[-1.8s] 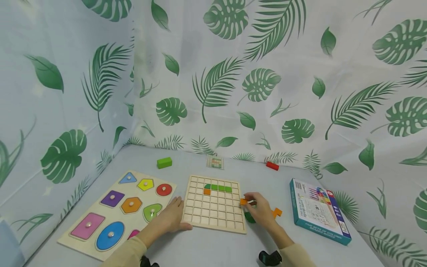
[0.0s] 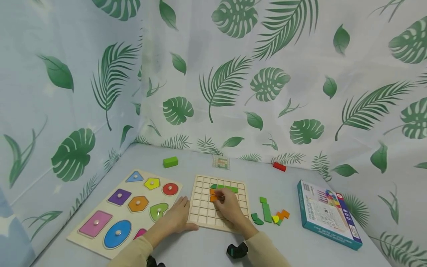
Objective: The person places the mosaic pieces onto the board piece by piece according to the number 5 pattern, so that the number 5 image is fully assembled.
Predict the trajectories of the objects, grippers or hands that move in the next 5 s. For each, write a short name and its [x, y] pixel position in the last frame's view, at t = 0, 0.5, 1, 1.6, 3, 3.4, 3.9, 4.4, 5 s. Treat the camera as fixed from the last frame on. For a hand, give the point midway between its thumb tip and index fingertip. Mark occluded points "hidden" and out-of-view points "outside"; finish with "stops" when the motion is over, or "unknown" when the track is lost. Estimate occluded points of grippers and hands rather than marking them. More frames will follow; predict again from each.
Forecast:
orange square tile: [286, 214] [286, 214] [286, 214] [286, 214] [286, 214] [285, 213] [286, 211] [275, 206] [252, 200]
right hand: [222, 195] [221, 195] [228, 194] [245, 193] [291, 206] [292, 209] [292, 209] [281, 202] [258, 195]

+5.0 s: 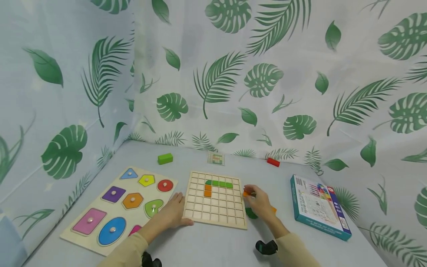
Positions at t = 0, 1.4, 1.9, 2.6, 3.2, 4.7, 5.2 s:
orange square tile: [246, 195] [215, 195] stops
right hand: [252, 190] [222, 190] [222, 190] [241, 188] [258, 190] [280, 206] [280, 203]

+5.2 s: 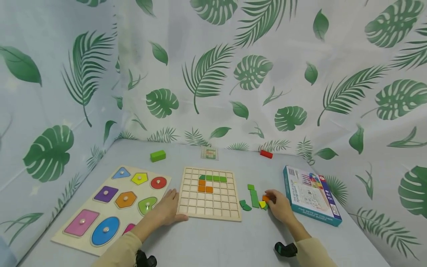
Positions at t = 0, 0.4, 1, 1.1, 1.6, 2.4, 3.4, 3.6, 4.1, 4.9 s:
orange square tile: [266, 198] [261, 192] [242, 187] [239, 186] [226, 186] [216, 191] stops
right hand: [273, 195] [268, 189] [249, 183] [246, 183] [234, 182] [224, 186] [237, 181] [242, 182] [257, 188] [268, 197]

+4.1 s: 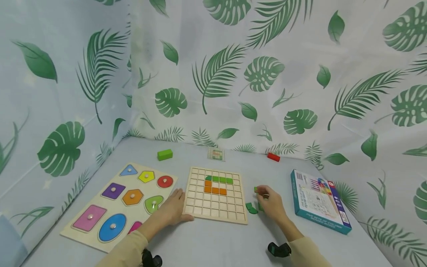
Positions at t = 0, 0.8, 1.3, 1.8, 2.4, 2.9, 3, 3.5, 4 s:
yellow quarter-circle tile: [269, 207] [268, 205] [268, 204] [264, 199] [248, 193] [237, 193] [235, 192] [230, 192] [229, 192]
right hand: [264, 191] [275, 200] [275, 203] [270, 196] [255, 190] [243, 191] [242, 190] [236, 190] [236, 189]

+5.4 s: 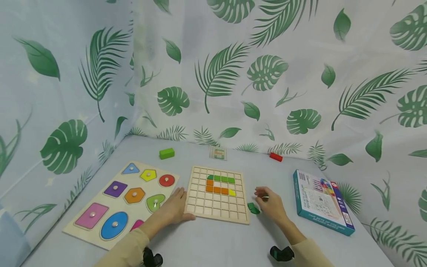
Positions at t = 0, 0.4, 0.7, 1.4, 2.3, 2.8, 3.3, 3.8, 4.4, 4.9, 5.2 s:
green square tile: hidden hidden [271, 206] [270, 205] [243, 197] [232, 198] stops
right hand: [263, 192] [273, 197] [278, 203] [278, 202] [250, 195] [239, 196] [239, 195] [243, 194] [260, 194] [268, 200] [272, 204]

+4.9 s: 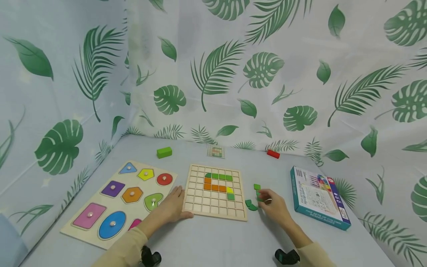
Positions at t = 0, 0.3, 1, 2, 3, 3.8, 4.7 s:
green square tile: [262, 205] [262, 205] [262, 204] [240, 201] [231, 204] stops
right hand: [265, 197] [269, 201] [270, 201] [248, 198] [239, 200] [252, 193] [258, 204]

